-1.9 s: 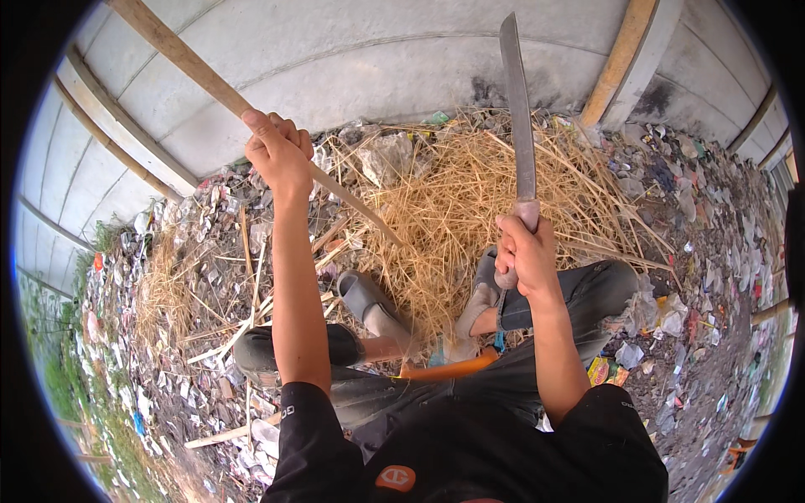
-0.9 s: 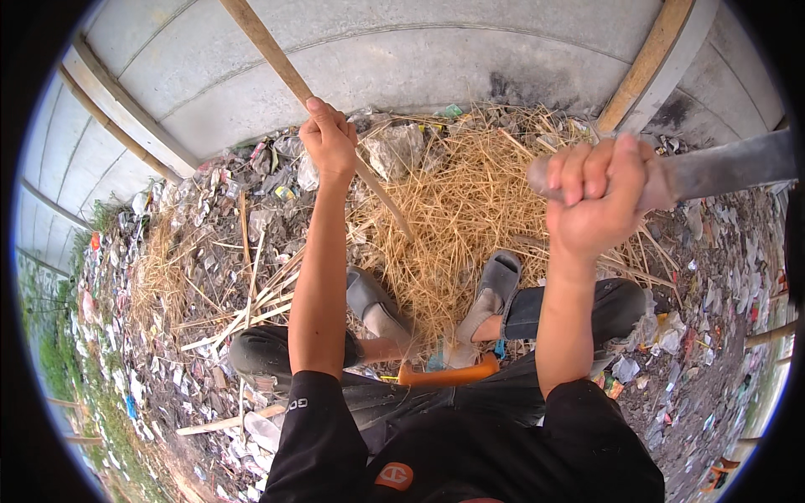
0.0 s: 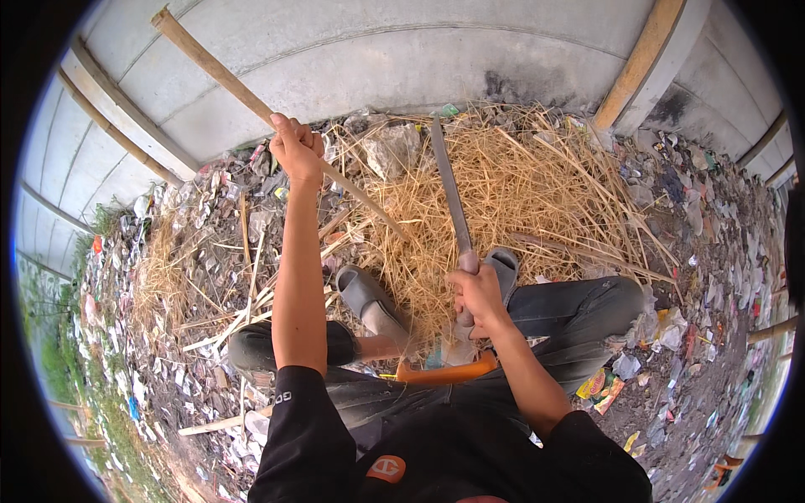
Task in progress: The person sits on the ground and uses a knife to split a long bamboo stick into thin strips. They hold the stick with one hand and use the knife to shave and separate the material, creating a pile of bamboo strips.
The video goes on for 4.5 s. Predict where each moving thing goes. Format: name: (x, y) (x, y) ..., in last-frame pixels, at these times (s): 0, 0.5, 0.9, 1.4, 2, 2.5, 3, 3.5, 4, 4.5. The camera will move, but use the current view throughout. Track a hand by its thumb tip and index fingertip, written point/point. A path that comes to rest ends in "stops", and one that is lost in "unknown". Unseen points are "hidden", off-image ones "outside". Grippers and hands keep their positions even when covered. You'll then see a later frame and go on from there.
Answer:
long bamboo stick: (308, 153) (308, 155) (319, 148) (329, 143) (327, 147) (307, 158) (288, 182) (272, 186) (358, 145) (369, 135)
machete knife: (454, 204) (429, 252) (623, 184) (660, 121) (528, 146) (444, 195) (423, 277) (428, 281) (466, 271) (432, 243)
left hand: (273, 113)/(291, 146) (276, 116)/(295, 148) (294, 107)/(311, 144) (307, 97)/(320, 134) (301, 99)/(316, 138) (278, 115)/(295, 149) (239, 144)/(264, 172) (185, 139)/(229, 161) (330, 100)/(363, 129) (356, 121)/(380, 152)
right hand: (449, 272)/(456, 283) (434, 305)/(435, 307) (475, 223)/(487, 239) (526, 163)/(543, 179) (435, 239)/(442, 254) (421, 278)/(427, 285) (418, 316)/(423, 324) (420, 319)/(430, 326) (451, 330)/(456, 342) (436, 301)/(438, 313)

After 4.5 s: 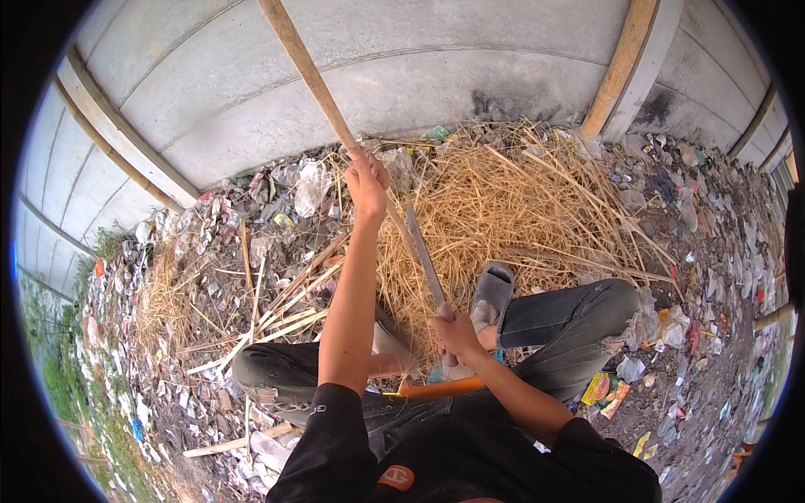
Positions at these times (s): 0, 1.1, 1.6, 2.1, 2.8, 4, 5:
long bamboo stick: (360, 161) (334, 182) (313, 196) (298, 205) (322, 194) (335, 185) (339, 176)
machete knife: (425, 262) (409, 273) (398, 266) (525, 190) (417, 270) (409, 273) (416, 275)
left hand: (347, 149)/(370, 177) (320, 176)/(346, 193) (302, 193)/(331, 206) (284, 201)/(314, 213) (313, 194)/(337, 212) (325, 187)/(348, 201) (325, 175)/(351, 188)
right hand: (432, 316)/(435, 328) (417, 335)/(423, 341) (421, 328)/(428, 327) (432, 271)/(442, 281) (434, 331)/(440, 332) (419, 330)/(427, 331) (427, 324)/(440, 324)

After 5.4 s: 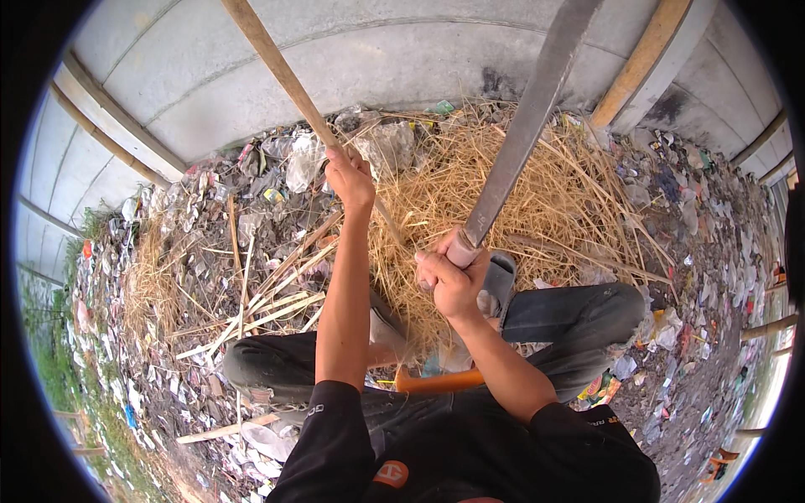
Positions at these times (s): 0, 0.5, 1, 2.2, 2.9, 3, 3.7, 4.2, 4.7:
long bamboo stick: (337, 151) (317, 167) (282, 168) (232, 248) (280, 260) (282, 258) (181, 303) (281, 219) (329, 187)
machete knife: (518, 141) (425, 270) (426, 243) (424, 266) (492, 188) (574, 195) (449, 235) (473, 276) (426, 260)
left hand: (320, 148)/(349, 161) (295, 165)/(325, 176) (240, 166)/(288, 172) (181, 265)/(225, 255) (193, 282)/(263, 269) (204, 285)/(276, 266) (118, 355)/(166, 324) (237, 221)/(293, 232) (312, 172)/(340, 199)
right hand: (422, 254)/(441, 261) (430, 318)/(445, 319) (452, 284)/(453, 306) (439, 288)/(434, 313) (476, 284)/(487, 307) (510, 285)/(517, 314) (452, 297)/(460, 309) (456, 313)/(461, 319) (433, 319)/(443, 336)

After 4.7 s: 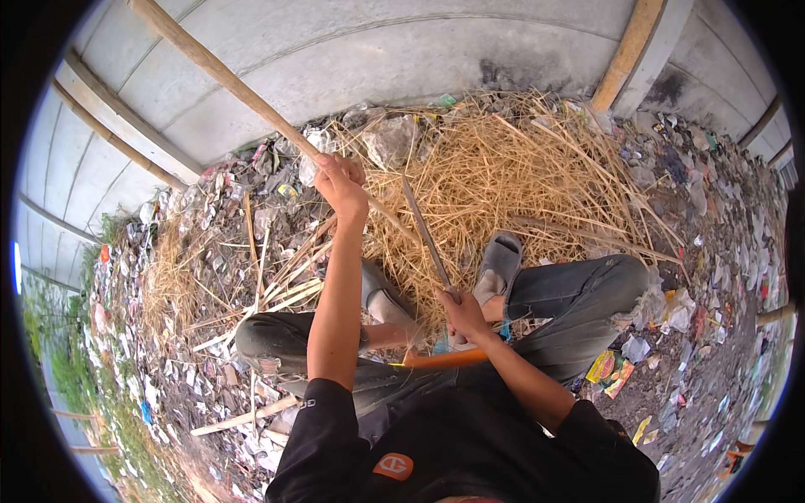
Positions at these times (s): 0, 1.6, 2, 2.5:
long bamboo stick: (330, 167) (325, 158) (307, 172) (293, 200)
machete knife: (428, 239) (420, 178) (426, 262) (462, 274)
left hand: (314, 154)/(341, 179) (311, 148)/(339, 166) (293, 163)/(321, 178) (272, 195)/(303, 207)
right hand: (436, 296)/(447, 313) (439, 236)/(439, 272) (431, 289)/(438, 315) (456, 296)/(471, 307)

